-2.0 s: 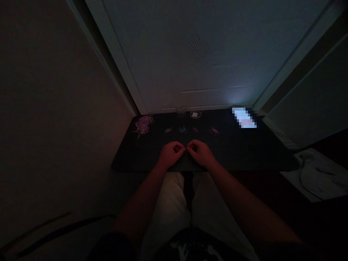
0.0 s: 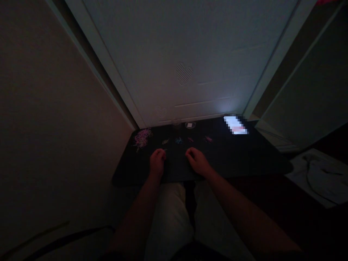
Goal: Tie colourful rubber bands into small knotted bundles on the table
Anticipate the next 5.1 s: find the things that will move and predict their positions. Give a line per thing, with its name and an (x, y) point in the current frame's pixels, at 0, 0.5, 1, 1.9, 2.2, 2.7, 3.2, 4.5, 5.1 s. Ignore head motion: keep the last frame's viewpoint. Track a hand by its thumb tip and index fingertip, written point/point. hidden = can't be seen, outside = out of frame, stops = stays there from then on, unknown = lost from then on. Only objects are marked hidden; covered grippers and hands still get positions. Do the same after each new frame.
yellow-green rubber band bundle: (166, 152) (179, 157) (181, 159) stops
left hand: (163, 151)/(164, 153) (179, 158)/(177, 158) (180, 160)/(179, 160) stops
right hand: (187, 154)/(186, 156) (185, 158)/(183, 154) (184, 159)/(182, 158) (185, 158)/(185, 160) (184, 159)/(184, 161) (183, 159)/(186, 164) (185, 156)/(186, 160) (186, 157)/(187, 158) (188, 155)/(189, 157)

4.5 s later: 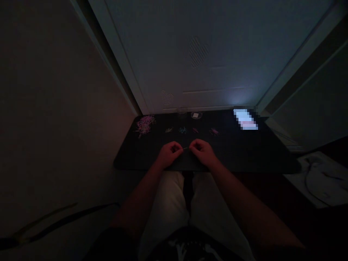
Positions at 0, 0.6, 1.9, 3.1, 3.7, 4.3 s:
yellow-green rubber band bundle: (186, 149) (185, 149) (169, 131) (169, 127) hidden hidden
left hand: (183, 150)/(182, 150) (183, 151)/(182, 151) (168, 133)/(167, 133) (167, 128)/(168, 128) (155, 124)/(155, 124) (139, 145)/(138, 141)
right hand: (190, 147)/(191, 149) (192, 145)/(193, 147) (196, 141)/(197, 148) (192, 145)/(195, 151) (191, 146)/(194, 151) (187, 151)/(190, 155)

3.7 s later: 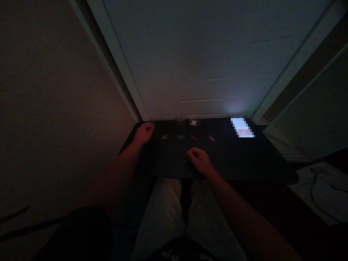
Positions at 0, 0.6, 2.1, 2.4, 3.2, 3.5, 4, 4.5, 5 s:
pale yellow rubber band bundle: hidden hidden hidden (139, 149) (180, 150) (183, 147) stops
left hand: (153, 131)/(154, 131) (137, 151)/(137, 147) (140, 150)/(142, 145) (139, 150)/(139, 145) (178, 150)/(178, 148) (182, 149)/(181, 148) (183, 151)/(182, 150) stops
right hand: (187, 153)/(190, 158) (183, 158)/(186, 162) (183, 158)/(186, 162) (183, 158)/(186, 162) (182, 155)/(182, 152) (183, 150)/(183, 148) stops

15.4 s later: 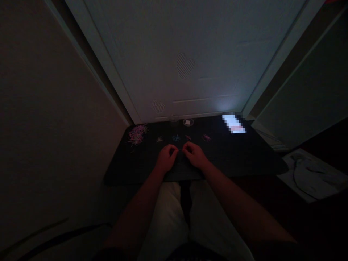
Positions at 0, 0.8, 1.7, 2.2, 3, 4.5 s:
pale yellow rubber band bundle: (180, 149) (178, 149) (161, 140) (162, 139) (163, 140) hidden
left hand: (177, 151)/(177, 151) (177, 151)/(176, 151) (159, 142)/(158, 136) (162, 143)/(162, 136) (160, 143)/(161, 140) (133, 167)/(132, 163)
right hand: (183, 151)/(183, 152) (195, 140)/(196, 143) (189, 143)/(191, 147) (188, 144)/(190, 148) (187, 144)/(189, 148) (192, 173)/(197, 178)

